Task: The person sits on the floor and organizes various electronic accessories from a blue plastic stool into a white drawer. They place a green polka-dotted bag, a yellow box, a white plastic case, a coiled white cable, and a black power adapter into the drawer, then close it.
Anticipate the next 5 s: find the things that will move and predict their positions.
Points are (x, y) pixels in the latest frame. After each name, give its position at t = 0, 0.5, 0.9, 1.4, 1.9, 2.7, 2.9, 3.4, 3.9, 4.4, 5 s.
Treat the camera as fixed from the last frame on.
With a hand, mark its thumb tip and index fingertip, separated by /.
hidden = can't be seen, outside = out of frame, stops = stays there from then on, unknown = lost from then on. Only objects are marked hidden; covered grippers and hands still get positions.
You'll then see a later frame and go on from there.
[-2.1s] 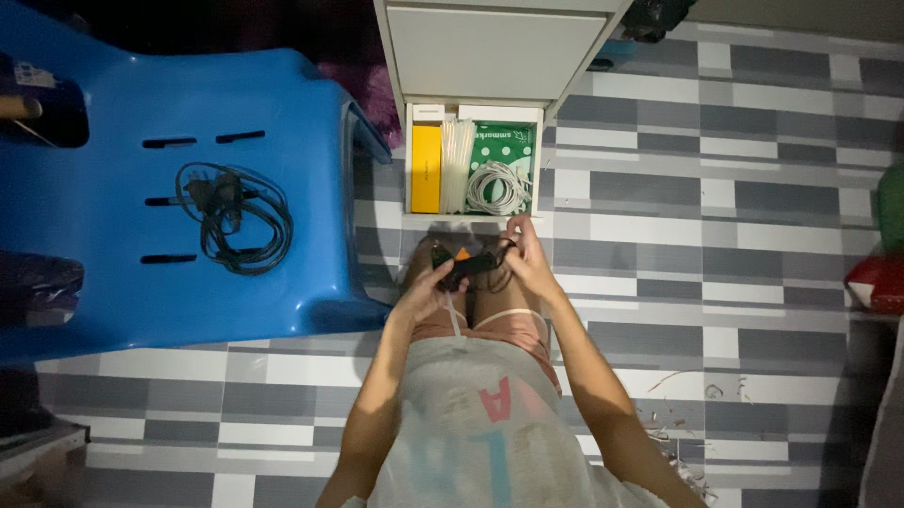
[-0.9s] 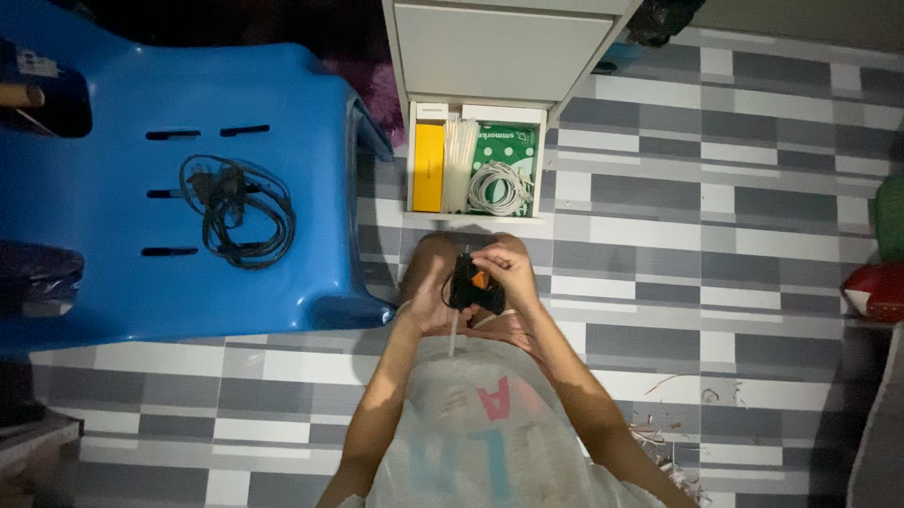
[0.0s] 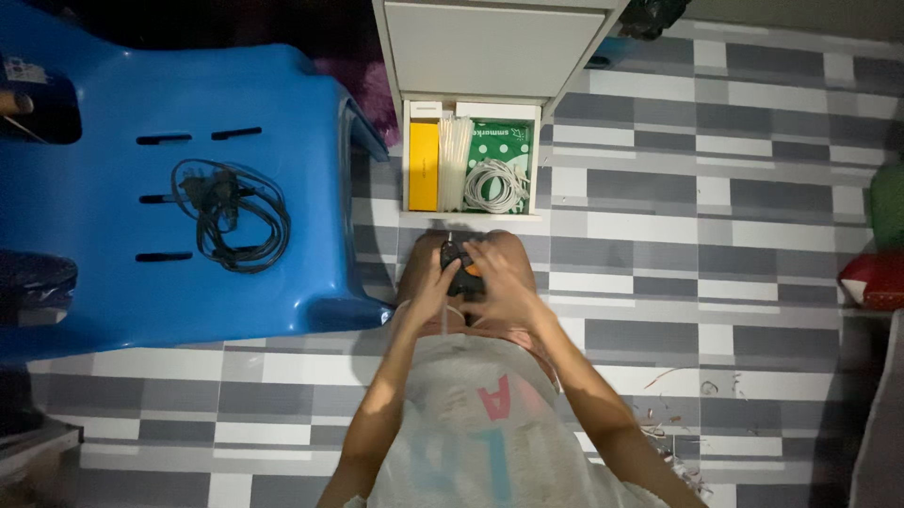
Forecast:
black glue gun with orange trigger: (463, 271) (467, 264) (502, 171) (504, 135) (502, 139) (488, 152) (486, 152) (487, 154) (486, 160) (492, 155) (495, 152)
coiled white cable: (494, 186) (494, 186) (496, 187) (498, 187) (500, 191) stops
left hand: (455, 262)/(440, 242) (472, 267)/(463, 243) (489, 188)/(487, 162) (491, 181)/(485, 167) (501, 190)/(493, 179) (504, 202)/(506, 181) (505, 200)/(498, 177) (490, 192)/(486, 179) (491, 190)/(489, 175) (491, 186)/(488, 171) (499, 185)/(503, 164)
right hand: (463, 304)/(468, 245) (467, 288)/(478, 260) (496, 201)/(518, 166) (497, 158)/(520, 132) (502, 159)/(519, 134) (491, 175)/(500, 140) (496, 175)/(498, 144) (503, 162)/(499, 140) (505, 177)/(497, 159) (513, 166)/(502, 156) (523, 154)/(515, 142)

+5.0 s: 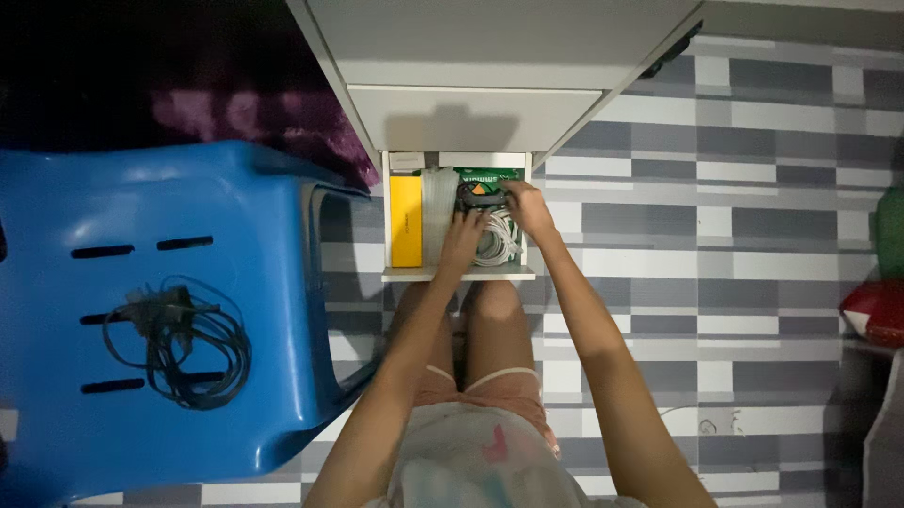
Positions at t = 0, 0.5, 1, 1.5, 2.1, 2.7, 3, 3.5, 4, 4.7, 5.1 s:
black glue gun with orange trigger: (480, 198) (464, 213) stops
coiled black power cable: (181, 343) (181, 343) (181, 343) (144, 320) (333, 343) (447, 320) (449, 330) (474, 320) (455, 320) (456, 328) (471, 329)
coiled white cable: (494, 238) (474, 234) (469, 259) stops
left hand: (484, 229)/(488, 206) (462, 254)/(460, 236) (259, 388)/(234, 382) (149, 302)/(122, 295) (314, 350)/(295, 307) (410, 308)/(425, 313) (425, 326)/(430, 320) (424, 356)/(431, 355) (433, 331)/(426, 332) (446, 329)/(446, 324) (464, 337)/(455, 325)
right hand: (511, 198)/(501, 184) (490, 229)/(486, 216) (298, 354)/(281, 347) (184, 384)/(164, 334) (344, 329)/(348, 321) (467, 310)/(467, 317) (489, 309)/(480, 333) (511, 314)/(498, 324) (490, 331)/(460, 320) (491, 338)/(470, 336) (478, 353)/(467, 327)

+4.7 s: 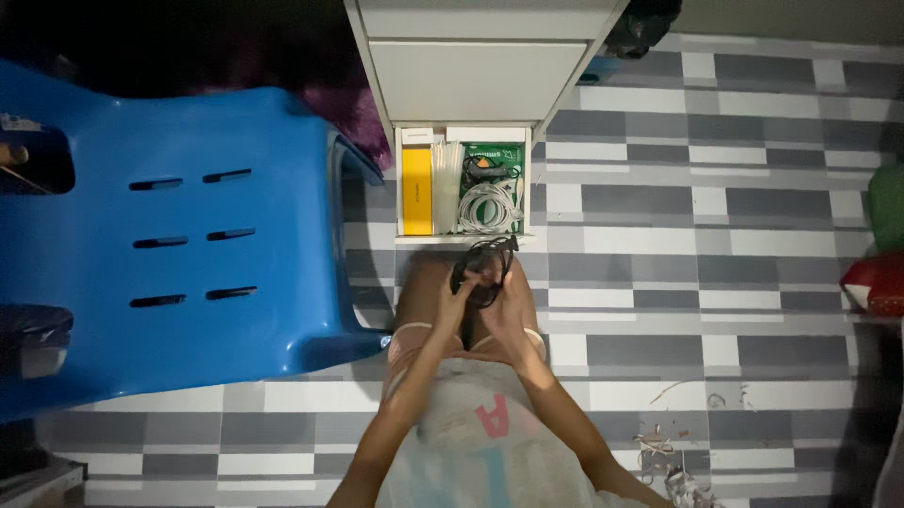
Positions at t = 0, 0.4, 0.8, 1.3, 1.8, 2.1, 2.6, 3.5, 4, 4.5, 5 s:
coiled black power cable: (483, 271) (496, 271) (502, 248) (496, 199) (498, 144) (500, 137) (514, 139) (497, 145) (496, 134) stops
left hand: (475, 277)/(475, 275) (491, 286)/(483, 276) (499, 281)/(492, 274) (486, 233)/(481, 225) (488, 195)/(488, 172) (484, 197)/(485, 182) (493, 178)/(492, 173) (498, 212)/(504, 189) (508, 204)/(519, 190) (501, 193)/(504, 179) (501, 177)/(504, 168)
right hand: (514, 271)/(496, 270) (503, 283)/(493, 265) (531, 246)/(521, 247) (507, 232)/(519, 206) (518, 165)/(513, 142) (523, 157)/(520, 136) (552, 180)/(540, 152) (518, 177)/(521, 145) (518, 178)/(522, 155) (520, 169)/(514, 154) (503, 215)/(509, 194)

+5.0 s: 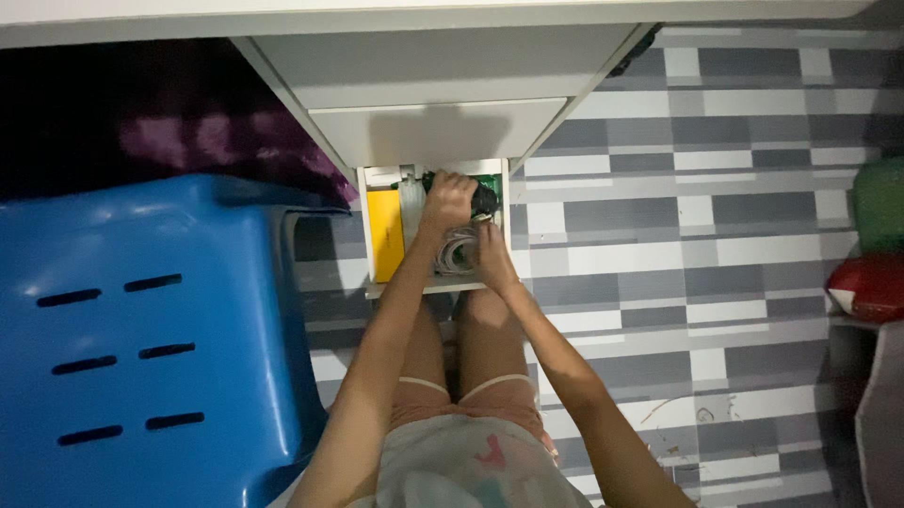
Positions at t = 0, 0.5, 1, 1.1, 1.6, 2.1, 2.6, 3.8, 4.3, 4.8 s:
white drawer: (436, 229) (436, 229) (436, 229) (436, 229) (436, 229) (436, 229) (436, 229) (431, 189) (426, 153) (420, 149)
left hand: (466, 200)/(469, 189) (463, 197)/(468, 190) (460, 221)/(472, 208) (467, 219)/(478, 210) (475, 210)/(478, 205) (469, 209)/(473, 202) (380, 263)/(365, 250) (359, 193)/(351, 194) (329, 150)/(317, 145) (332, 129)/(302, 140)
right hand: (471, 247)/(477, 224) (484, 233)/(488, 218) (482, 259)/(482, 229) (484, 272)/(483, 239) (485, 227)/(487, 203) (482, 227)/(481, 204) (512, 257)/(515, 245) (520, 200)/(505, 193) (521, 145)/(517, 141) (513, 131)/(526, 134)

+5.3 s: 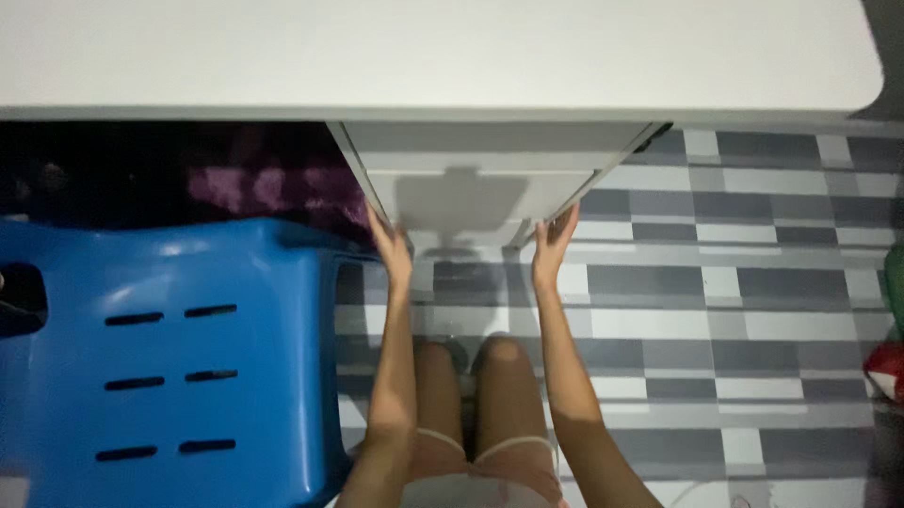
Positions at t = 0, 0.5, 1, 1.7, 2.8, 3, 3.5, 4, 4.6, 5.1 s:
left hand: (395, 223)/(369, 207) (412, 211)/(365, 190) (455, 190)/(398, 147) (449, 387)/(450, 371) (472, 353)/(447, 299) (471, 351)/(449, 299) (474, 351)/(444, 299) (476, 354)/(443, 301) (475, 354)/(445, 299) (482, 354)/(452, 287)
right hand: (536, 224)/(574, 204) (535, 214)/(597, 196) (520, 205)/(603, 166) (533, 332)/(523, 340) (480, 349)/(527, 297) (481, 342)/(523, 295) (472, 350)/(517, 298) (472, 353)/(517, 300) (468, 353)/(511, 298) (481, 358)/(538, 291)

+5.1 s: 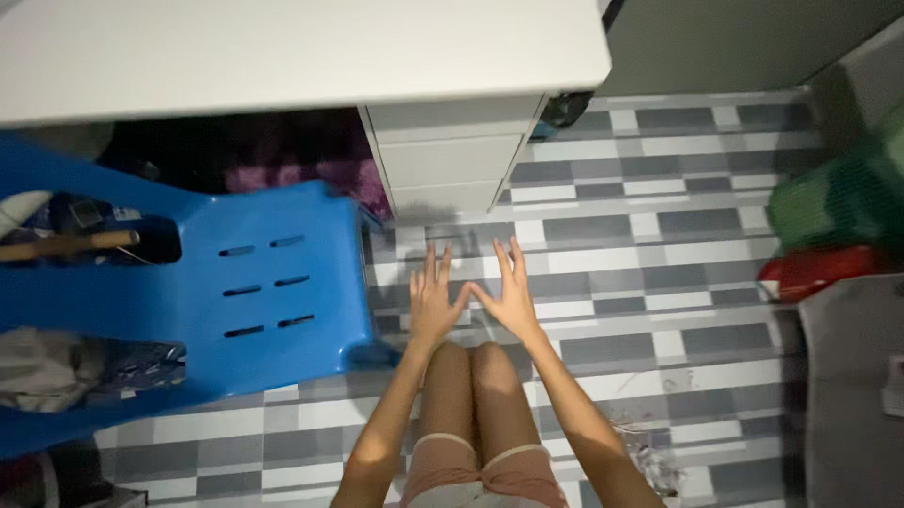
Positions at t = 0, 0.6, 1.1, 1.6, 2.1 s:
left hand: (470, 288)/(447, 248) (520, 313)/(487, 244) (615, 298)/(567, 177) (710, 248)/(684, 131) (772, 222)/(763, 113)
right hand: (469, 289)/(498, 243) (522, 319)/(569, 239) (611, 304)/(713, 196) (702, 252)/(816, 140) (758, 224)/(861, 133)

